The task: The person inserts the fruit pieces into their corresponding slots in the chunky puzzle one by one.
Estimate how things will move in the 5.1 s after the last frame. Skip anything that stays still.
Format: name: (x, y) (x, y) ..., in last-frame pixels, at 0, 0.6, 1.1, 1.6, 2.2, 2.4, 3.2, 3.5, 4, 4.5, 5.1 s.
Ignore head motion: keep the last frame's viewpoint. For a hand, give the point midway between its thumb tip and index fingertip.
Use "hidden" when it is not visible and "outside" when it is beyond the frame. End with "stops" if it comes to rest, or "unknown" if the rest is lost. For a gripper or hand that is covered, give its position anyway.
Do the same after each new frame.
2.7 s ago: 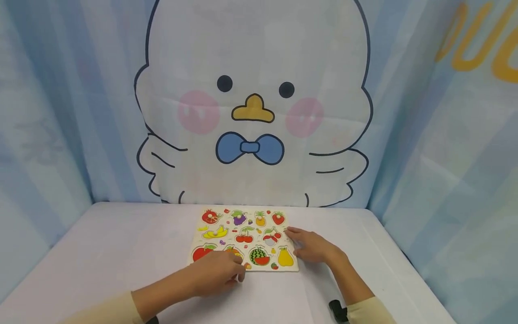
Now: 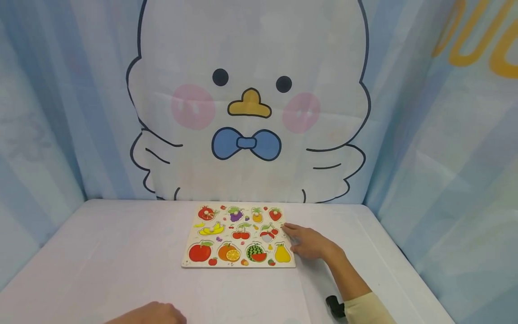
red apple puzzle piece: hidden (188, 320) (191, 300) (193, 279) (197, 261) (197, 256) (200, 252) stops

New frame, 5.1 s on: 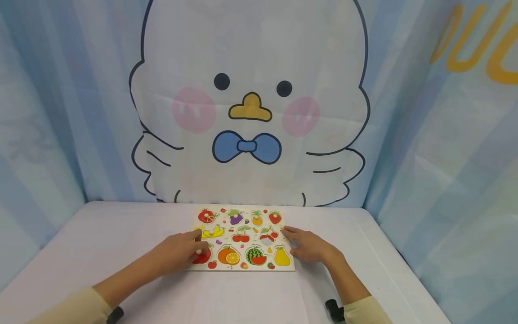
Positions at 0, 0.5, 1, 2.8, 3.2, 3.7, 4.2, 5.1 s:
left hand: (205, 256) (203, 272) (211, 303) outside outside outside outside (228, 313)

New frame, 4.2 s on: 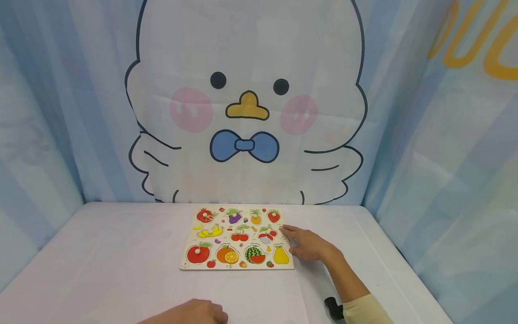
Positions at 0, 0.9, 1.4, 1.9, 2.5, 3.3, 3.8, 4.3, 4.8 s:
orange fruit puzzle piece: hidden (222, 313) (223, 294) (224, 274) (227, 257) stops
left hand: outside (227, 312) (227, 291) (228, 271) (231, 254) stops

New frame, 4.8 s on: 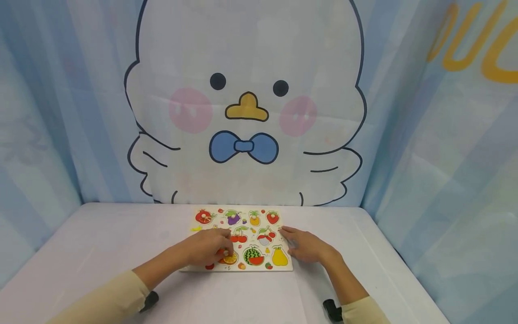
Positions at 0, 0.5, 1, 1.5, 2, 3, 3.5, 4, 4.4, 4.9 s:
left hand: (232, 256) (233, 261) (235, 270) (241, 289) (252, 317) unknown

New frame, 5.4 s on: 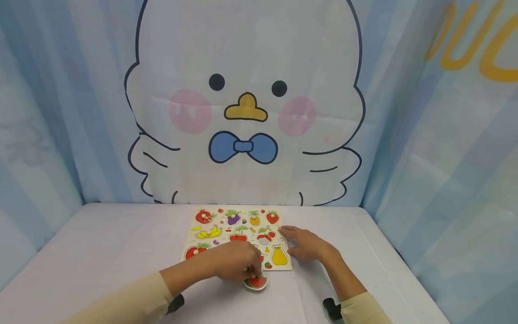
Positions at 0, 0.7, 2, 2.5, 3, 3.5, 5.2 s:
watermelon puzzle piece: (256, 281) (254, 260) (254, 257) (255, 256) (256, 257) hidden (254, 255)
left hand: (258, 277) (255, 257) (256, 255) (256, 255) (260, 258) (265, 273) outside

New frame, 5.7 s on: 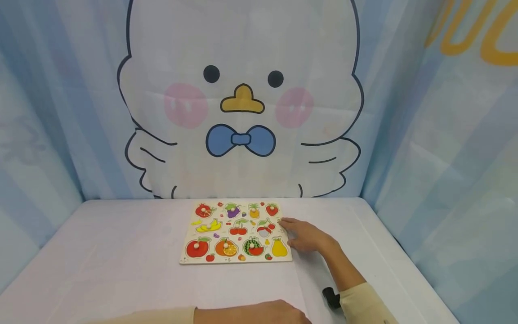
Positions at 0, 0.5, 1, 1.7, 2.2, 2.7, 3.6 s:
yellow pear puzzle piece: hidden hidden (288, 301) (280, 265) (279, 251) stops

